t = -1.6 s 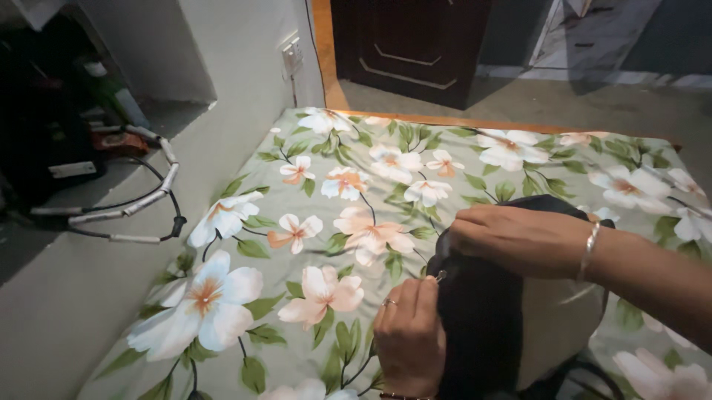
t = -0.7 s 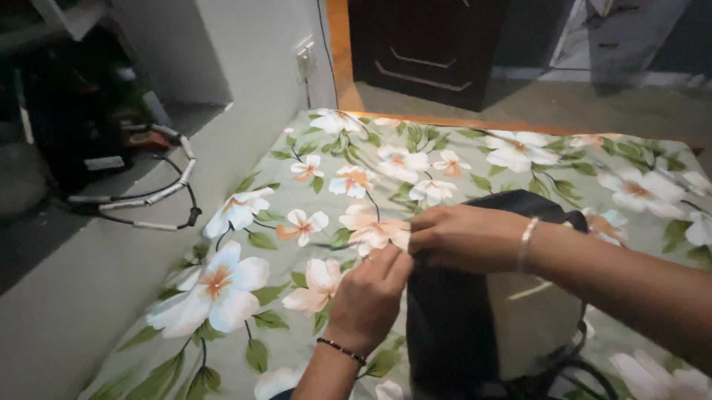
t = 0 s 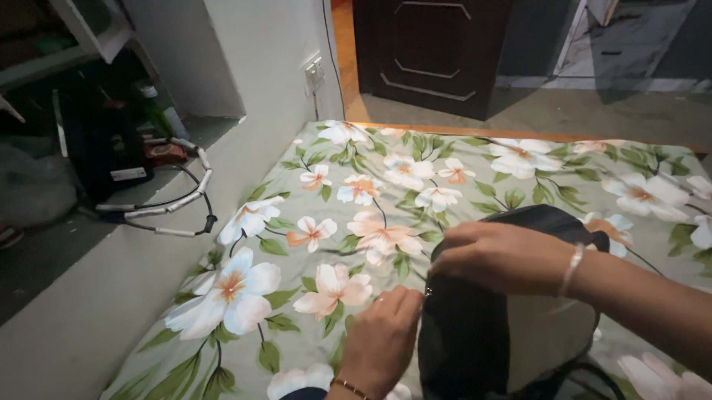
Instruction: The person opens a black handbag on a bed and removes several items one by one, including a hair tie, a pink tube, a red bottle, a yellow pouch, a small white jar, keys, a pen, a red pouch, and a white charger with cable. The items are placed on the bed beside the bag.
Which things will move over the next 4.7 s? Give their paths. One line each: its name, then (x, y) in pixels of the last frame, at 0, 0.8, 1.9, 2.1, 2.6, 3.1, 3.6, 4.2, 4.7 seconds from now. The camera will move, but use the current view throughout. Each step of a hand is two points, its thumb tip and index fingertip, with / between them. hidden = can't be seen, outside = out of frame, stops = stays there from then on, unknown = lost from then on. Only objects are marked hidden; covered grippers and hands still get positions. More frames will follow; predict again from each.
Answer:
black handbag: (506, 311) (505, 227) (499, 312) (499, 309) (485, 327) (477, 322) (475, 320) (477, 320) (478, 334)
left hand: (414, 316)/(413, 308) (408, 203)/(437, 199) (423, 332)/(482, 357) (428, 329)/(464, 338) (430, 322)/(448, 333) (447, 372)/(444, 361) (467, 332)/(448, 313) (466, 330)/(432, 286) (446, 320)/(384, 332)
right hand: (459, 276)/(444, 271) (627, 187)/(602, 189) (626, 397)/(596, 385) (643, 370)/(590, 376) (589, 344)/(566, 330) (506, 382)/(495, 354) (484, 333)/(482, 311) (482, 331)/(485, 297) (542, 348)/(560, 338)

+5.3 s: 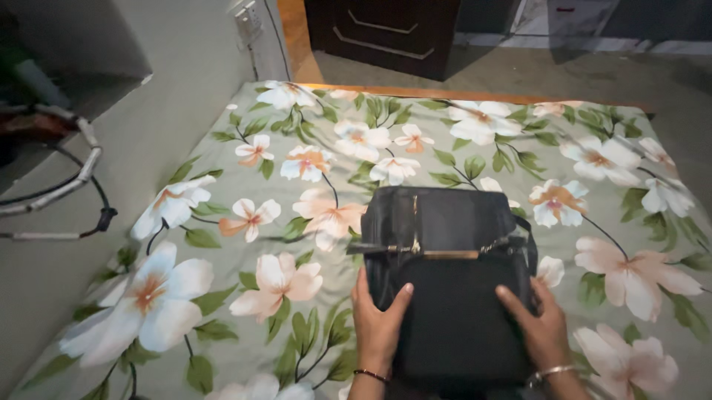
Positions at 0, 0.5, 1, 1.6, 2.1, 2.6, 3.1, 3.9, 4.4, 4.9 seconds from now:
left hand: (408, 288)/(362, 269) (420, 304)/(383, 273) (404, 279)/(381, 267) (420, 297)/(409, 276) (420, 295)/(423, 281) (457, 302)/(470, 336) (473, 352)/(459, 321) (461, 319)/(471, 284) (456, 322)/(467, 286) (452, 303)/(449, 294)
right hand: (502, 290)/(511, 278) (495, 273)/(526, 257) (481, 283)/(509, 246) (507, 293)/(511, 262) (492, 268)/(488, 253) (550, 368)/(529, 347) (529, 342)/(516, 330) (503, 254)/(509, 251) (507, 289)/(513, 285) (462, 303)/(469, 299)

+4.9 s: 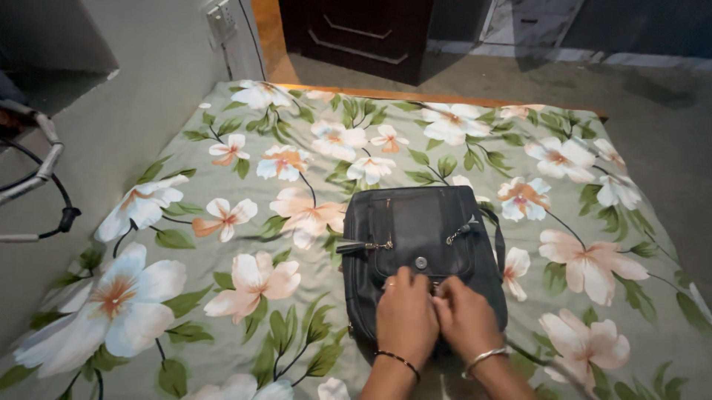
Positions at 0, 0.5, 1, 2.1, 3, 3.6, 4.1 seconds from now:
black handbag: (423, 269) (421, 270) (421, 268) (409, 261) (412, 268) stops
pink scrunchie: hidden hidden hidden (432, 239) (418, 261) (329, 278) (309, 272)
left hand: (427, 297)/(423, 290) (400, 284)/(393, 291) (360, 268)/(355, 272) (398, 211)/(391, 216) (387, 231)/(382, 227) (292, 275)/(282, 247) (275, 264)/(264, 243)
right hand: (436, 298)/(443, 293) (400, 301)/(396, 293) (416, 273)/(411, 287) (446, 213)/(425, 218) (431, 246)/(417, 241) (346, 270)/(339, 274) (315, 276)/(320, 272)

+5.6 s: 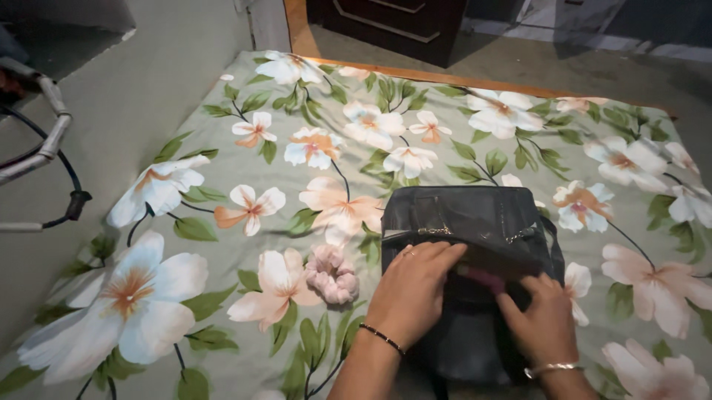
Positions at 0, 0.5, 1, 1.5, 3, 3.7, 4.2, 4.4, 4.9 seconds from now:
pink lip balm tube: (482, 278) (466, 289) (367, 243) hidden (287, 267) stops
small glossy black case: hidden hidden hidden hidden hidden (394, 270) (317, 239) (311, 230) (308, 236)
left hand: (442, 278)/(461, 244) (443, 293)/(442, 285) (366, 267)/(361, 263) (271, 238)/(267, 233) (417, 271)/(434, 228) (374, 283)/(382, 265) (302, 243)/(296, 239) (305, 247)/(304, 240) (312, 248)/(305, 240)
right hand: (498, 295)/(515, 283) (486, 301)/(483, 277) (368, 258)/(372, 225) (286, 254)/(290, 243) (444, 291)/(461, 275) (400, 287)/(403, 266) (315, 233)/(314, 226) (311, 224)/(312, 219) (347, 245)/(340, 234)

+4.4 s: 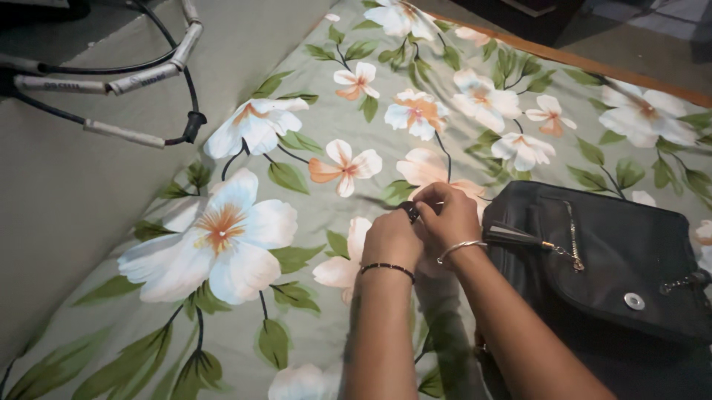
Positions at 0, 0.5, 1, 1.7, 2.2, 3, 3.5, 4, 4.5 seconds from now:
black handbag: (595, 294) (595, 294) (595, 310) (592, 310) (594, 310) (587, 310) stops
small glossy black case: (408, 211) (404, 217) (401, 223) stops
red bottle with white cap: hidden hidden hidden hidden hidden (521, 302) (383, 276) (366, 248) (369, 244)
left hand: (413, 231)/(409, 222) (425, 235)/(416, 223) (582, 361)/(567, 334) (564, 308)/(594, 248) (569, 308)/(593, 244) (517, 318)/(494, 266) (372, 293)/(358, 274) (390, 279)/(362, 264) (419, 287)/(387, 248)
right hand: (420, 206)/(420, 200) (460, 240)/(451, 225) (632, 356)/(606, 334) (592, 302)/(611, 287) (551, 277)/(579, 298) (532, 359)/(548, 317) (397, 324)/(408, 285) (386, 313)/(389, 279) (465, 309)/(465, 286)

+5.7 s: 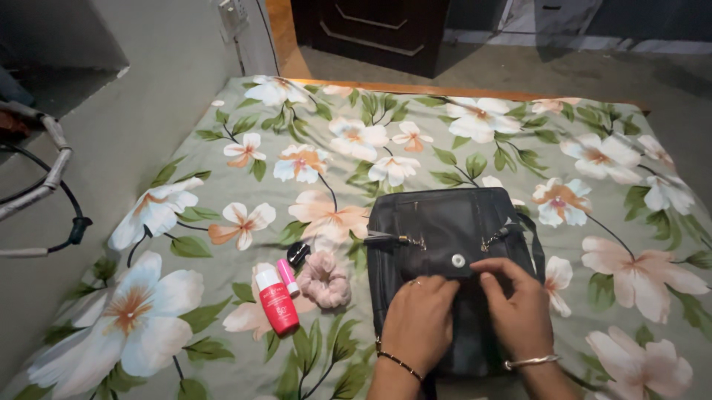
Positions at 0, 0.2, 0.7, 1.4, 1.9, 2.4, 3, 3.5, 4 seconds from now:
clear card pouch with yellow strap: hidden hidden hidden (436, 277) (443, 279) (411, 272) (322, 227) (311, 229) (324, 238)
left hand: (447, 303)/(455, 284) (431, 296)/(449, 251) (407, 279)/(423, 227) (410, 276)/(425, 222) (414, 267)/(424, 232) (389, 256)/(387, 249) (320, 234)/(313, 224) (323, 238)/(317, 229) (401, 279)/(404, 274)
right hand: (484, 274)/(475, 267) (481, 280)/(474, 274) (438, 282)/(450, 268) (436, 296)/(447, 264) (446, 291)/(442, 264) (429, 268)/(418, 248) (330, 233)/(331, 219) (329, 259)/(322, 244) (427, 283)/(415, 268)

